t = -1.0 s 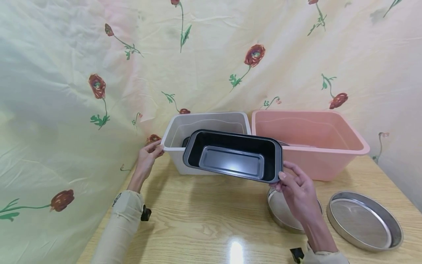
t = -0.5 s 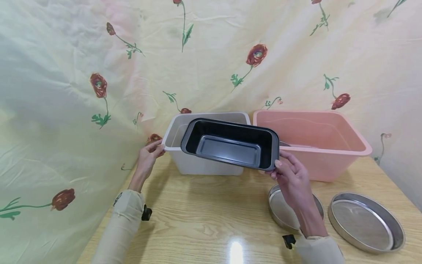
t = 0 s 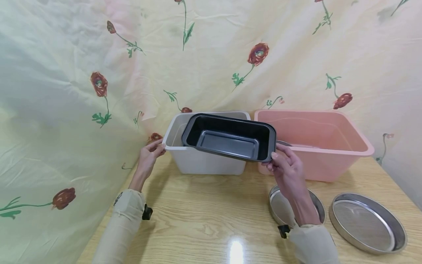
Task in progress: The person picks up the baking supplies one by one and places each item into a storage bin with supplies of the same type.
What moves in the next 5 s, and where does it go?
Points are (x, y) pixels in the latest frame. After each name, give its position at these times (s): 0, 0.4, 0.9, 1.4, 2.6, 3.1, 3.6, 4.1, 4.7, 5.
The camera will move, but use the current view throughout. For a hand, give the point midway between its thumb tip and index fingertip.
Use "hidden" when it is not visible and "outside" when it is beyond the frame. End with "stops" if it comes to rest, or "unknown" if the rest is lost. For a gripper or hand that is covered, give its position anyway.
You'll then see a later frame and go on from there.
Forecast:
black rectangular loaf pan: (229, 137) (227, 135) (227, 133) (223, 129) (217, 129) (212, 131) (211, 142) stops
right hand: (278, 149) (275, 145) (272, 141) (267, 134) (255, 129) (246, 128) (248, 127) (256, 131) (264, 134) (267, 137)

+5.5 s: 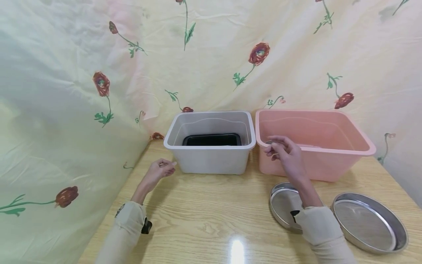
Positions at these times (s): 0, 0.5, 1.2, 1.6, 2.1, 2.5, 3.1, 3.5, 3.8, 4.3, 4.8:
left hand: (181, 164) (202, 171) (225, 179) (236, 182) (248, 185) (254, 187) (264, 189) (267, 191) (269, 191) (272, 193) (273, 194)
right hand: (276, 141) (288, 145) (305, 152) (315, 156) (332, 161) (342, 164) (366, 168) (380, 162) (386, 159) (387, 154) (380, 149)

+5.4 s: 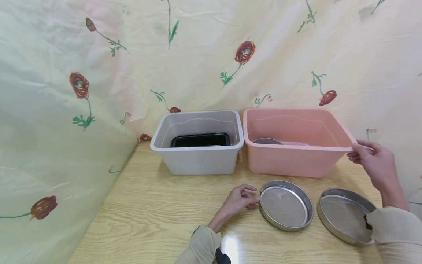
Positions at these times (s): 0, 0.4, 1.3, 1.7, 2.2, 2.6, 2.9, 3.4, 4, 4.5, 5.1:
round metal sieve: (286, 205) (286, 205) (287, 206) (287, 205) (286, 205) (287, 206) (289, 205) (289, 200) (289, 196) (291, 193) (298, 189)
left hand: (265, 195) (267, 195) (271, 197) (271, 197) (271, 197) (271, 197) (272, 196) (272, 192) (271, 187) (272, 183) (276, 178)

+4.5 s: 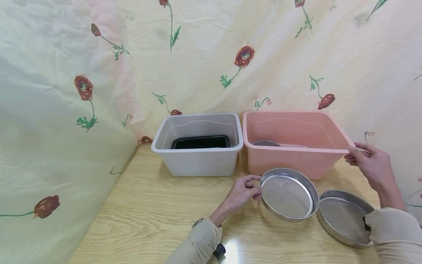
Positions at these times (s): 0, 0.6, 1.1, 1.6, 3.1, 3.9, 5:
round metal sieve: (289, 194) (296, 190) (299, 184) (303, 179) (301, 158) (299, 152) (301, 143)
left hand: (271, 185) (275, 179) (277, 174) (280, 168) (278, 151) (279, 146) (281, 139)

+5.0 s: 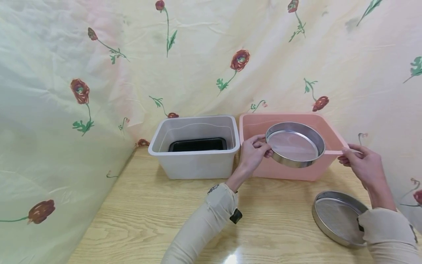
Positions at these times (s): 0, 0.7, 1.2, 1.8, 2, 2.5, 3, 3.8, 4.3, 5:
round metal sieve: (295, 144) (291, 141) (288, 138) (284, 135) (285, 134) (286, 132) (286, 131) (279, 140) (271, 145) (271, 145)
left hand: (277, 141) (275, 138) (273, 136) (273, 132) (273, 132) (274, 131) (274, 129) (273, 129) (277, 130) (287, 138)

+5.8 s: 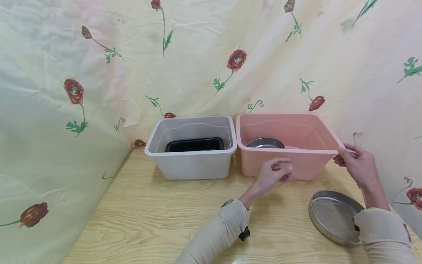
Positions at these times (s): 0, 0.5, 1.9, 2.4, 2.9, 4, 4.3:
left hand: (299, 165) (304, 177) (314, 193) (316, 195) (316, 198) (320, 202) (321, 204)

